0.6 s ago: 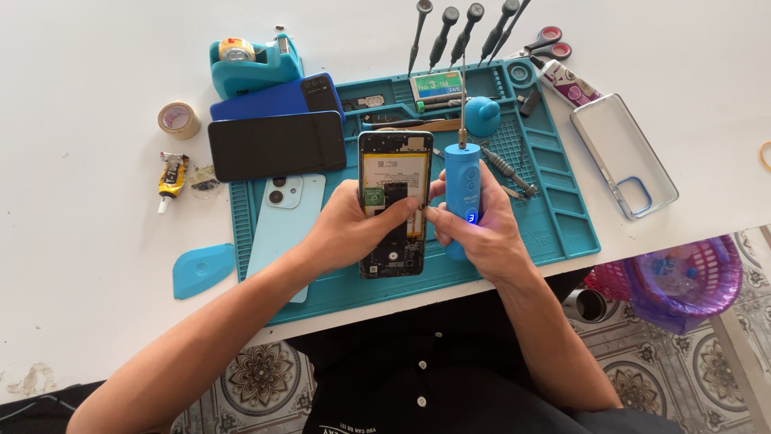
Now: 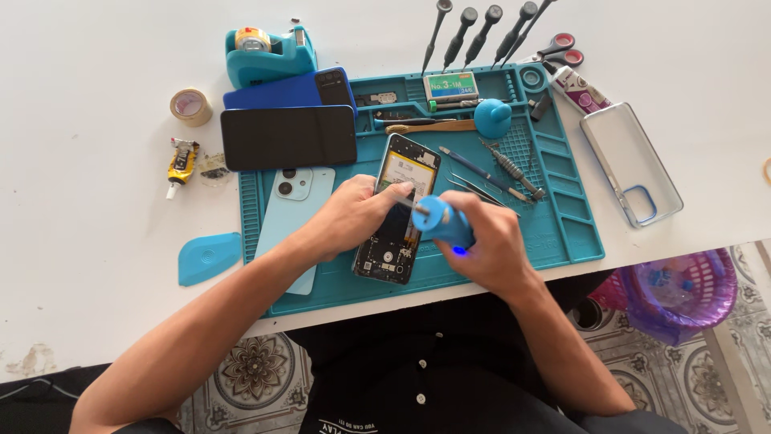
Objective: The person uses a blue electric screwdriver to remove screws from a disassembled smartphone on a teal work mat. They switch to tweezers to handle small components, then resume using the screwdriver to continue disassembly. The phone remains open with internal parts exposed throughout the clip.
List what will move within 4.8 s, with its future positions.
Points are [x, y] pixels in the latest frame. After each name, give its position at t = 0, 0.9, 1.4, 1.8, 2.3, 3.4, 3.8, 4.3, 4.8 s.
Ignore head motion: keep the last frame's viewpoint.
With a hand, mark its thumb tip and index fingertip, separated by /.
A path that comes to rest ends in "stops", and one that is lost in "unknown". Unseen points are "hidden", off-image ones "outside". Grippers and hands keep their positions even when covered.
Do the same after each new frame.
opened smartphone with exposed internals: [396, 209] [396, 215] [398, 213] [400, 212] [399, 215] [380, 171] [363, 154] stops
blue electric screwdriver: [442, 222] [428, 219] [436, 214] [448, 207] [461, 201] [481, 239] [468, 243] stops
left hand: [410, 187]/[416, 209] [416, 181]/[400, 227] [417, 207]/[410, 218] [416, 209]/[411, 218] [417, 214]/[409, 223] [407, 168]/[409, 165] [388, 144]/[391, 143] stops
right hand: [431, 233]/[437, 198] [433, 240]/[423, 203] [435, 235]/[431, 197] [440, 224]/[445, 189] [439, 218]/[452, 188] [479, 249]/[477, 226] [465, 251]/[467, 229] stops

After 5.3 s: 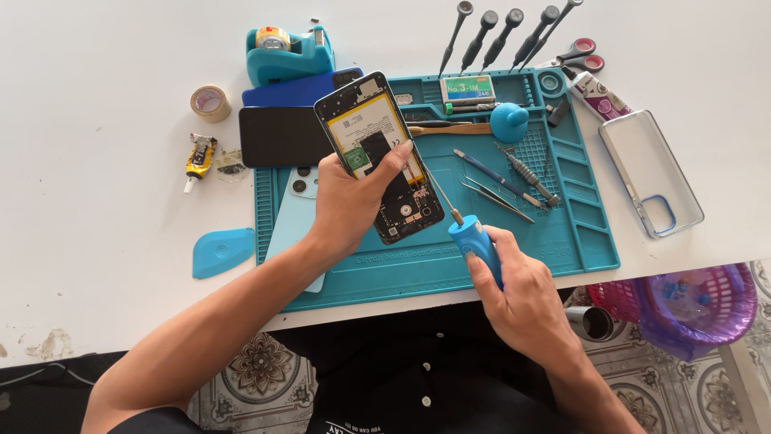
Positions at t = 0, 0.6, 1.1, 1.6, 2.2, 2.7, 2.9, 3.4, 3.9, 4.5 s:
opened smartphone with exposed internals: [379, 159] [381, 160] [381, 162] [382, 163] [381, 162] [380, 160] [379, 161] [381, 166] [385, 171] [391, 176]
left hand: [404, 152]/[408, 149] [404, 154]/[409, 153] [406, 156]/[410, 154] [407, 158]/[410, 158] [407, 158]/[410, 158] [404, 154]/[409, 155] [404, 156]/[409, 157] [410, 162]/[414, 162] [413, 169]/[416, 166] [421, 174]/[421, 172]

